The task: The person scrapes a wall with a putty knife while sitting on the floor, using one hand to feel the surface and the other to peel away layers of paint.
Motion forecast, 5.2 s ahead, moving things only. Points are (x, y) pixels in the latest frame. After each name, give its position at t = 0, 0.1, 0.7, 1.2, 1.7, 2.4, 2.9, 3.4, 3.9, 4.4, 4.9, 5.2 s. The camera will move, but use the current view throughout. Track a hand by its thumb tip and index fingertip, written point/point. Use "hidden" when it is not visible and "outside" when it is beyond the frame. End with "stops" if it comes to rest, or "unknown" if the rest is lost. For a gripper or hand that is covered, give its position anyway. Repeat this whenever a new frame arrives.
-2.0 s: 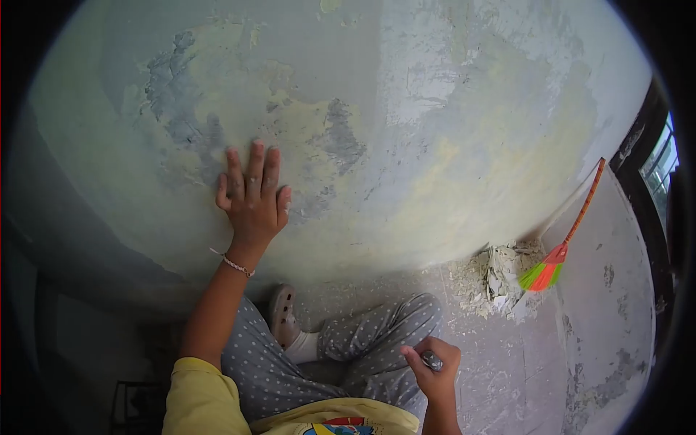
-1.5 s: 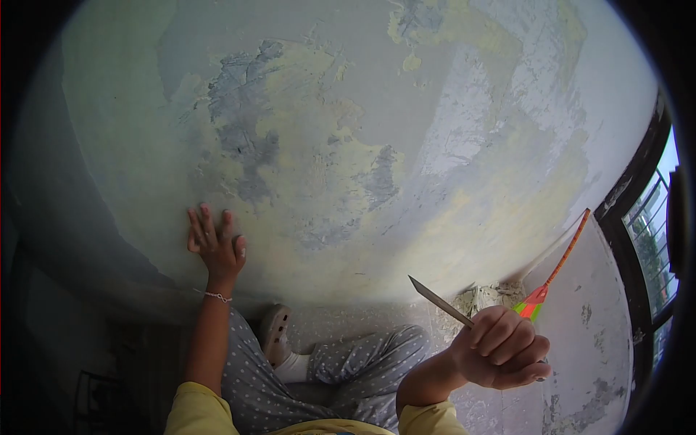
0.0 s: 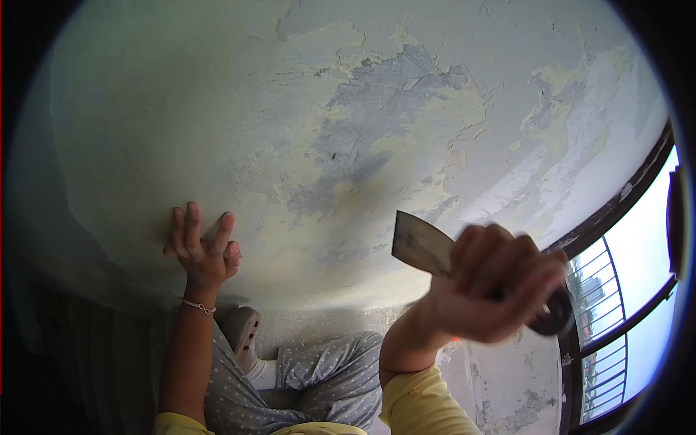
putty knife with black handle: (444, 257) (424, 241) (443, 252) (427, 252) (428, 251) (425, 249) (402, 246) (456, 262) (435, 239) (490, 273) (418, 241) (414, 241)
right hand: (564, 270)/(513, 287) (524, 204)/(485, 234) (565, 264)/(514, 278) (534, 253)/(494, 276) (520, 253)/(482, 272) (532, 253)/(493, 276) (472, 232)/(461, 255) (566, 297)/(522, 318) (517, 211)/(496, 239) (610, 295)/(561, 321) (501, 190)/(483, 234) (499, 195)/(471, 227)

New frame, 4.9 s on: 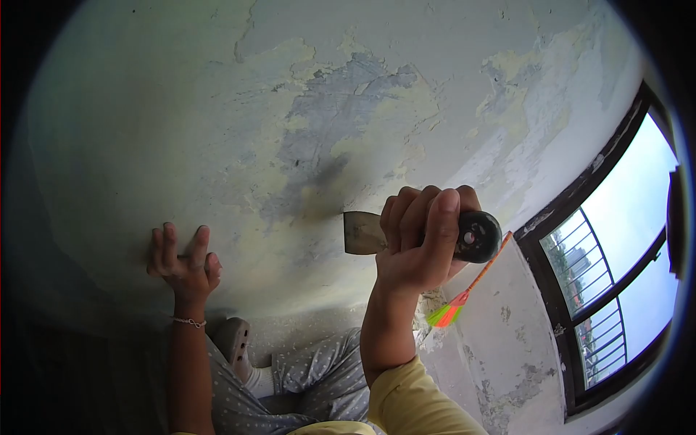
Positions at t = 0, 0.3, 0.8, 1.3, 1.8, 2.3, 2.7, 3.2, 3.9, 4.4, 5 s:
putty knife with black handle: (378, 234) (377, 234) (389, 242) (423, 247) (426, 253) (417, 244) (436, 267) (414, 241) (421, 246) (427, 242) (424, 242)
left hand: (209, 252)/(203, 223) (209, 257)/(203, 229) (211, 256)/(201, 226) (215, 257)/(193, 227) (212, 259)/(189, 229) stops
right hand: (452, 179)/(440, 221) (452, 183)/(430, 215) (487, 264)/(442, 255) (489, 312)/(451, 291) (486, 293)/(449, 281) (492, 294)/(451, 283) (506, 301)/(469, 292) (492, 270)/(448, 268) (498, 286)/(453, 278) stops

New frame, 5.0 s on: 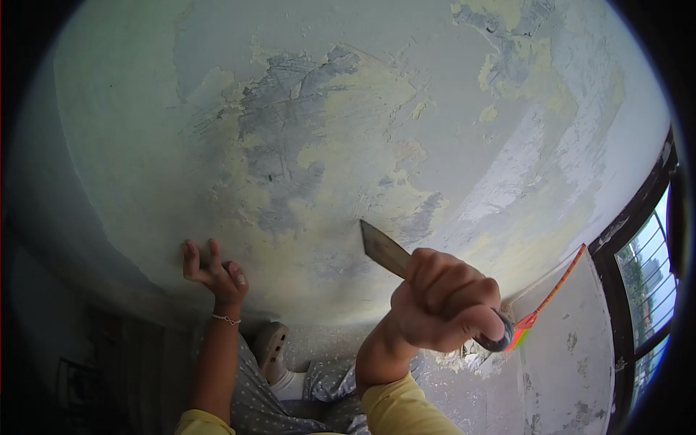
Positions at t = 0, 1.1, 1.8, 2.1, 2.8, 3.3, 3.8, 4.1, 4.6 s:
putty knife with black handle: (406, 265) (444, 320) (454, 299) (451, 305) (449, 324) (229, 252) (237, 283) (218, 283) (209, 259)
left hand: (230, 265)/(207, 239) (229, 262)/(207, 237) (228, 263)/(208, 238) (228, 263)/(209, 237) (228, 263)/(208, 237) (220, 257)/(208, 231) (171, 258)/(149, 236) (167, 265)/(148, 243) (174, 267)/(155, 247)
right hand: (508, 334)/(450, 310) (536, 414)/(487, 377) (556, 374)/(501, 352) (552, 390)/(500, 364) (550, 403)/(497, 375) (283, 321)/(292, 291) outside/(283, 355) (249, 426)/(265, 354) (232, 311)/(262, 292)

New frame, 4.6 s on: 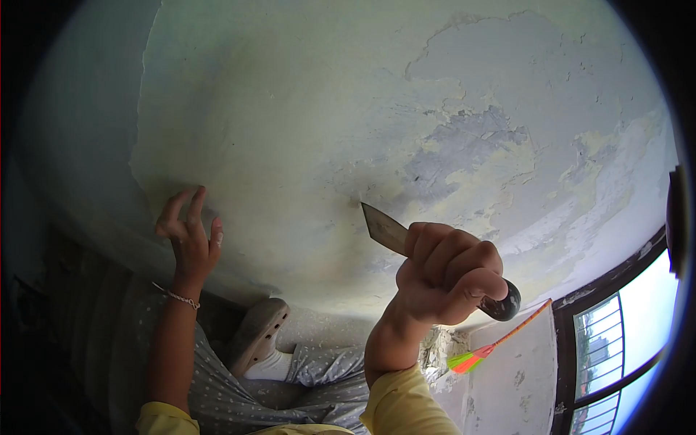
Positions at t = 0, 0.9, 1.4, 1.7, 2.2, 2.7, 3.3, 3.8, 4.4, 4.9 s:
putty knife with black handle: (406, 243) (398, 242) (421, 283) (392, 272) (352, 229) (419, 270) (415, 262) (365, 202) stops
left hand: (216, 221)/(203, 191) (237, 215)/(203, 180) stops
right hand: (513, 289)/(452, 280) (490, 310)/(437, 290) (513, 398)/(461, 343) (497, 382)/(436, 332) (465, 259)/(413, 261) (532, 390)/(466, 344) (530, 416)/(465, 348) (536, 326)/(447, 262) (538, 263)/(455, 244) (534, 278)/(451, 251)

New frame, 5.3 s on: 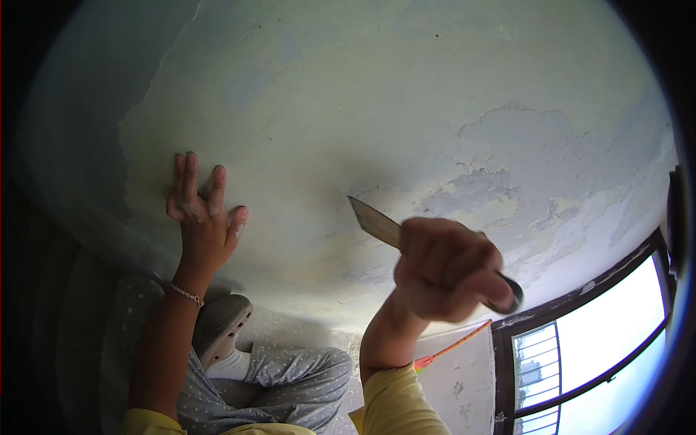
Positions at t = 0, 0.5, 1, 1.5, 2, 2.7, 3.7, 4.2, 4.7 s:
putty knife with black handle: (398, 235) (415, 232) (460, 270) (423, 236) (428, 235) (436, 238) (435, 236) (437, 256) (426, 238)
right hand: (514, 305)/(452, 277) (529, 290)/(468, 274) (558, 379)/(506, 335) (544, 336)/(478, 299) (537, 308)/(475, 286) (556, 319)/(495, 298) (555, 311)/(494, 295) (557, 334)/(492, 315) (551, 307)/(487, 294)

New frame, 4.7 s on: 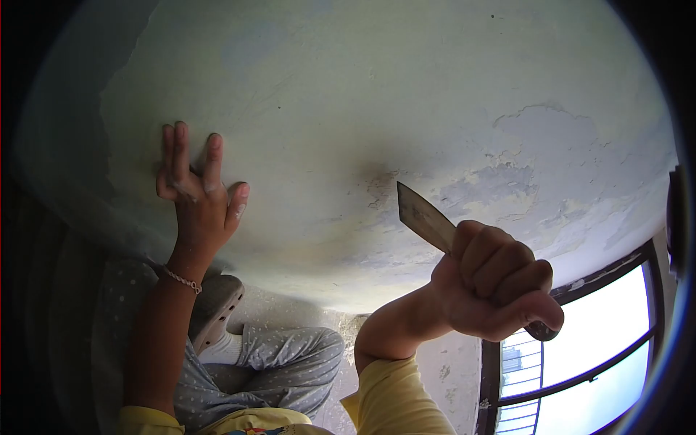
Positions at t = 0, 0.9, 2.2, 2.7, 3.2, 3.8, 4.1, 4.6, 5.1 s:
putty knife with black handle: (450, 239) (380, 339) (412, 377) (424, 357) (490, 285) (480, 280) (479, 280) (472, 314) (481, 273)
right hand: (569, 325)/(507, 304) (432, 350)/(406, 356) (424, 360)/(420, 361) (472, 364)/(450, 364) (533, 337)/(492, 321) (539, 368)/(496, 345) (542, 365)/(499, 340) (543, 396)/(501, 374) (556, 355)/(504, 331)

